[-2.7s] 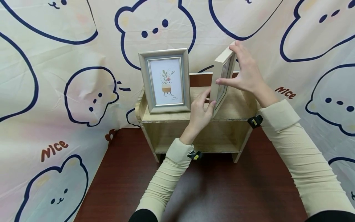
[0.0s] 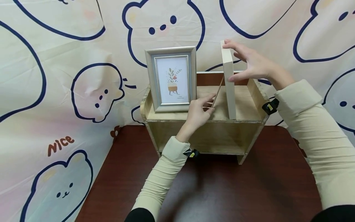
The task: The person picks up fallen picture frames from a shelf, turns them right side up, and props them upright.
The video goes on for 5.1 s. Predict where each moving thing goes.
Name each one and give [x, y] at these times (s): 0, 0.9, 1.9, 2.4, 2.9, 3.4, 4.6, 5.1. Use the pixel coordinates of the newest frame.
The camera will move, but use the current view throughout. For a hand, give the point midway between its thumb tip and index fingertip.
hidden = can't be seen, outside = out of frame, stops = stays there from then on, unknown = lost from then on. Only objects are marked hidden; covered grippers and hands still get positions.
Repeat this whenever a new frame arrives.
left hand: [211, 101] [211, 99] [213, 96] [223, 101] [224, 98] [223, 96] [221, 95] [224, 97]

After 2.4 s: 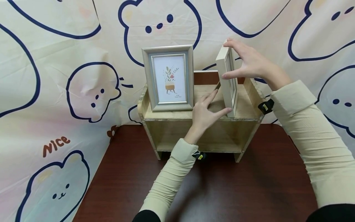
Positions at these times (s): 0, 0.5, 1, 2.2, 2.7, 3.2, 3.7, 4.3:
left hand: [220, 99] [221, 97] [220, 94] [218, 94] [221, 95] [219, 95] [217, 94] [212, 93]

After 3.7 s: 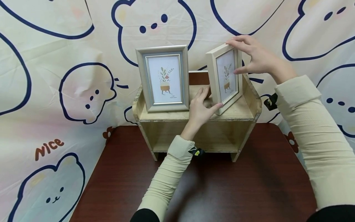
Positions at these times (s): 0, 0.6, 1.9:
left hand: [212, 95] [207, 94] [201, 93]
right hand: [227, 57] [232, 55] [243, 53]

